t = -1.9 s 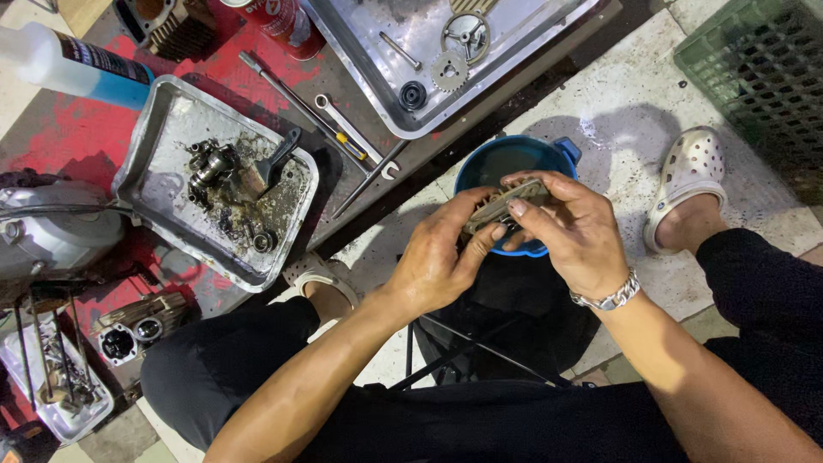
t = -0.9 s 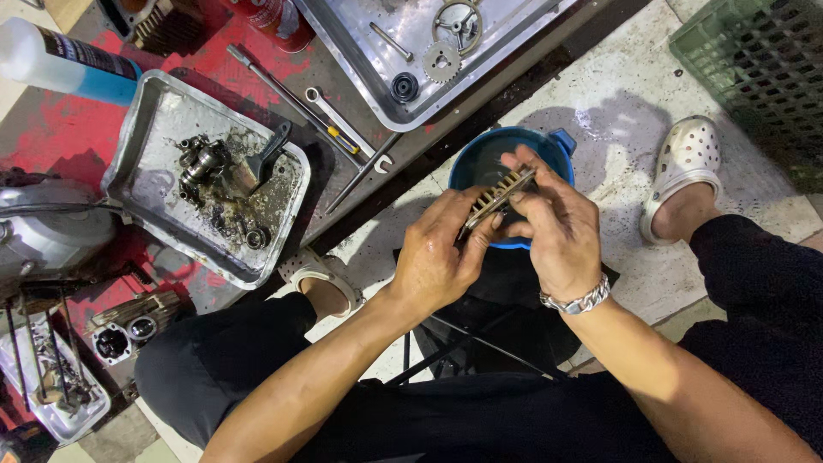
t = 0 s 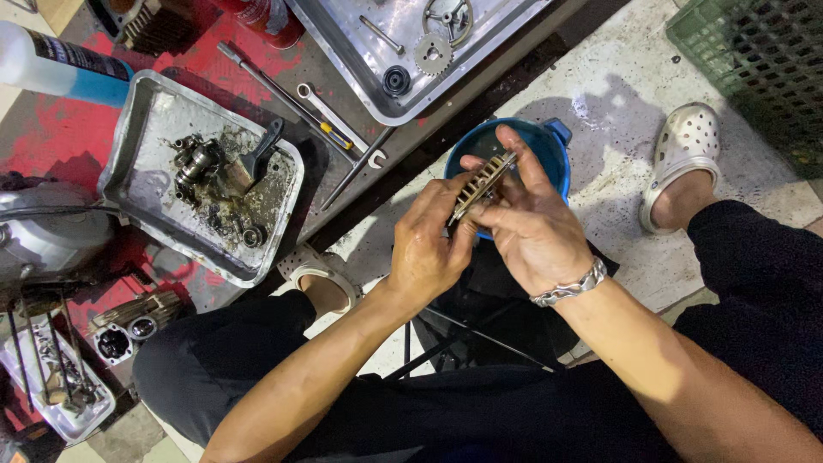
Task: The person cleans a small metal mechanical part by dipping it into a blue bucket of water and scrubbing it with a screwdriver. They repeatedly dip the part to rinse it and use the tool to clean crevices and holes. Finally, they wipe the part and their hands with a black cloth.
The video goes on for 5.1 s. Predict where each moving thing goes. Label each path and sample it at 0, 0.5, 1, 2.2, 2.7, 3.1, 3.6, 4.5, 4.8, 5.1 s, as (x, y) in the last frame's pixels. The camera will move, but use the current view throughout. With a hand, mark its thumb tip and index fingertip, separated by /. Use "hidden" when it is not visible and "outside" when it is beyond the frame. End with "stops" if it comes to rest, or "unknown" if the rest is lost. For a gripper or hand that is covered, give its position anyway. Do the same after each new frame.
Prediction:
small finned metal engine cover: (482, 185) (480, 186) (483, 192) (495, 188) (493, 184) (490, 169) (487, 168) (500, 178) stops
left hand: (472, 212)/(471, 175) (478, 207)/(471, 177) (484, 212)/(477, 186) (482, 212)/(479, 172) (470, 211)/(474, 163) (479, 210)/(453, 141) (484, 213)/(458, 144) (446, 189)/(457, 165) (451, 184)/(461, 164) (453, 195)/(459, 166)
right hand: (484, 210)/(501, 131) (490, 194)/(489, 138) (524, 170)/(506, 152) (500, 203)/(505, 152) (494, 209)/(500, 146) (502, 206)/(521, 120) (507, 206)/(530, 108) (507, 205)/(520, 128) (506, 200)/(525, 119) (508, 199)/(526, 118)

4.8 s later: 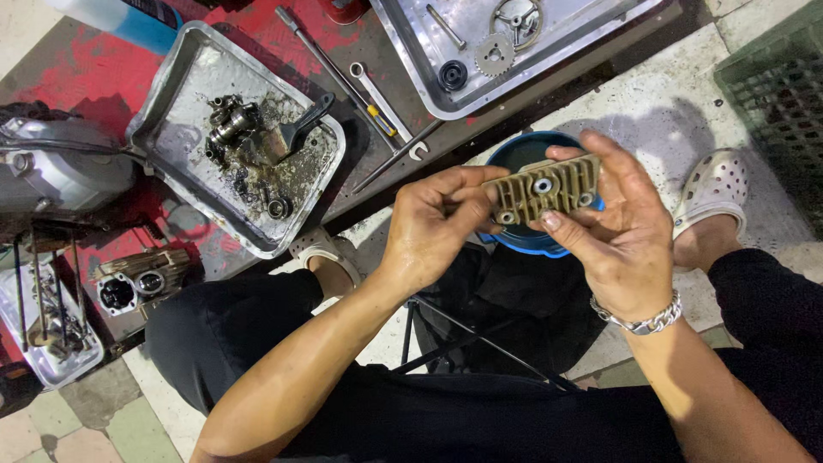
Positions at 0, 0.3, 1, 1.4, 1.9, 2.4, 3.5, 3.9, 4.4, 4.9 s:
small finned metal engine cover: (541, 190) (542, 190) (525, 201) (522, 197) (525, 215) (531, 214) (531, 200) (533, 201) (533, 206) (526, 209)
left hand: (493, 191)/(504, 174) (492, 202)/(502, 175) (475, 189)/(490, 182) (477, 188)/(507, 191) (493, 214)/(505, 185) (490, 207)/(508, 190) (486, 202)/(502, 162) (488, 206)/(504, 167) (495, 211)/(510, 175) (497, 226)/(503, 177)
right hand: (546, 216)/(580, 139) (547, 215)/(579, 138) (561, 198)/(553, 154) (572, 177)/(547, 208) (559, 186)/(545, 186) (566, 186)/(549, 188) (542, 231)/(546, 168) (525, 234)/(544, 163) (513, 234)/(529, 176) (517, 237)/(525, 183)

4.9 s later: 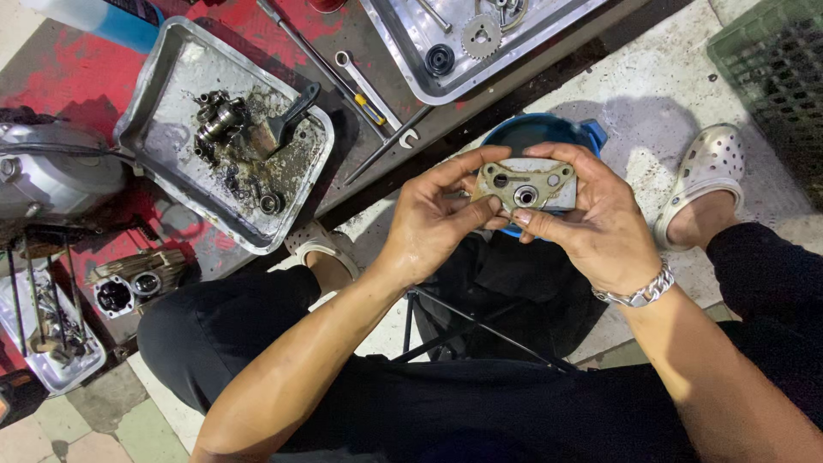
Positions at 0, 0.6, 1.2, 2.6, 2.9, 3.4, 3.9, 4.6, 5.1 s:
small finned metal engine cover: (527, 186) (529, 186) (532, 190) (539, 172) (527, 182) (518, 186) (520, 181) (514, 191) (513, 192)
left hand: (497, 205)/(504, 153) (494, 194)/(508, 150) (494, 205)/(507, 156) (500, 222)/(510, 201) (499, 217)/(501, 211) (494, 210)/(493, 216) (490, 228)/(494, 214) (487, 194)/(488, 221) (486, 189)/(483, 225)
right hand: (518, 216)/(527, 159) (519, 216)/(527, 159) (523, 216)/(529, 162) (538, 199)/(562, 106) (527, 207)/(542, 120) (519, 214)/(534, 126) (521, 208)/(538, 121) (515, 218)/(538, 132) (516, 216)/(540, 131)

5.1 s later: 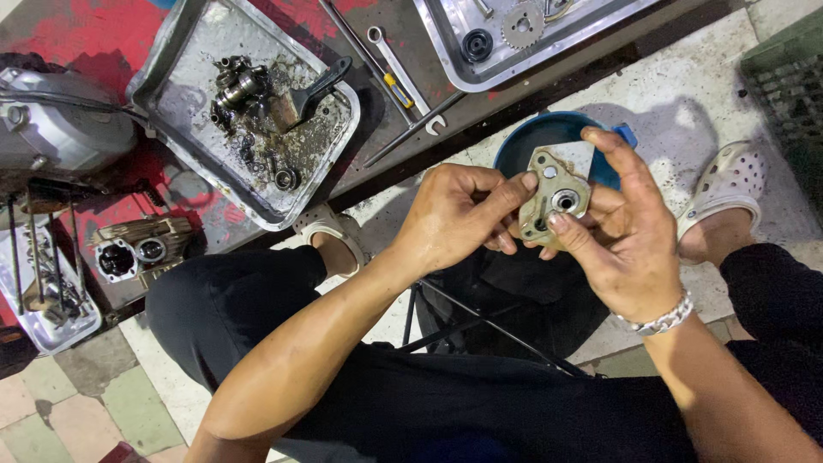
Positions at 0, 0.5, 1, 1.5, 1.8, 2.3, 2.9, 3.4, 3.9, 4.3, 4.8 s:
small finned metal engine cover: (556, 192) (551, 200) (562, 211) (556, 238) (587, 183) (575, 193) (563, 202) (569, 194) (566, 197) (558, 202) (544, 220)
left hand: (528, 185)/(517, 222) (525, 189)/(530, 167) (512, 198)/(527, 188) (522, 224)/(514, 235) (536, 218)/(529, 232) (529, 210)/(516, 223) (513, 193)/(520, 184) (523, 198)/(529, 180) (521, 195)/(526, 188) (523, 195)/(525, 192) (532, 207)/(532, 202)
right hand: (554, 217)/(595, 132) (548, 224)/(587, 141) (579, 240)/(572, 158) (575, 253)/(564, 202) (597, 193)/(593, 147) (577, 204)/(578, 151) (566, 213)/(563, 164) (569, 204)/(577, 154) (568, 210)/(574, 160) (558, 218)/(564, 166) (549, 233)/(549, 172)

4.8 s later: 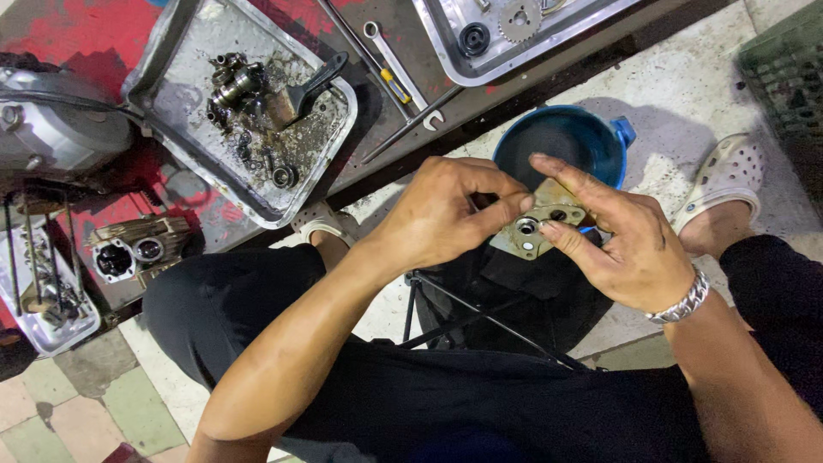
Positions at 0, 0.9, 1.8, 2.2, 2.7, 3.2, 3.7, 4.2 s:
small finned metal engine cover: (540, 220) (547, 235) (545, 240) (549, 195) (530, 205) (517, 212) (506, 231) (531, 259)
left hand: (528, 207)/(528, 202) (521, 230)/(536, 197) (516, 235)/(532, 209) (521, 187)/(527, 171) (539, 190)/(525, 194) (497, 223)/(486, 218) (494, 239)/(488, 221) (521, 286)/(513, 261)
right hand: (545, 233)/(545, 172) (548, 240)/(556, 197) (544, 245)/(553, 204) (548, 188)/(555, 165) (543, 184)/(549, 181) (517, 214)/(525, 206) (511, 235)/(509, 221) (536, 265)/(547, 233)

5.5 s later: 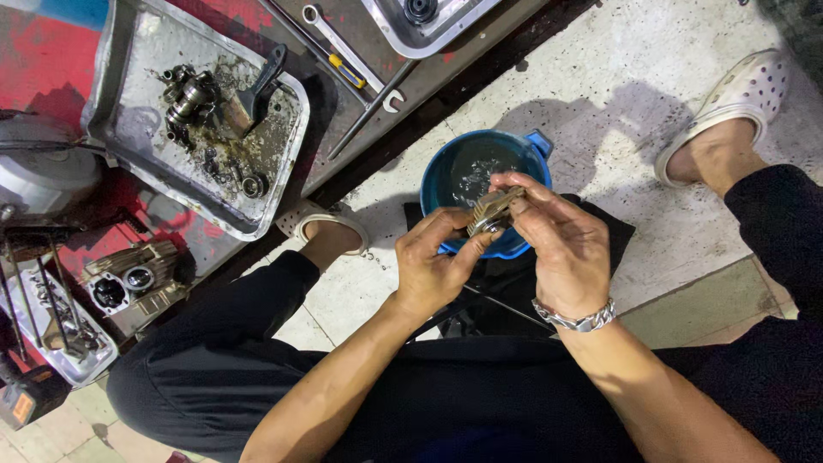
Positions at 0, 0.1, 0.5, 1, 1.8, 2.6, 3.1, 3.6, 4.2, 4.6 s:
small finned metal engine cover: (495, 210) (497, 210) (497, 211) (497, 212) hidden (471, 213) (469, 215) stops
left hand: (494, 233)/(477, 218) (493, 234)/(478, 218) (494, 234)/(479, 221) (494, 236)/(479, 220) (473, 192)/(474, 205) (478, 240)/(475, 221) (479, 246)/(481, 239) (470, 230)/(481, 234) stops
right hand: (520, 202)/(509, 181) (533, 199)/(511, 182) (535, 201)/(514, 184) (503, 215)/(509, 180) (485, 189)/(486, 191) (487, 219)/(483, 198) (492, 218)/(483, 191) (493, 211)/(485, 186) (484, 196)/(479, 176) (485, 189)/(479, 175)

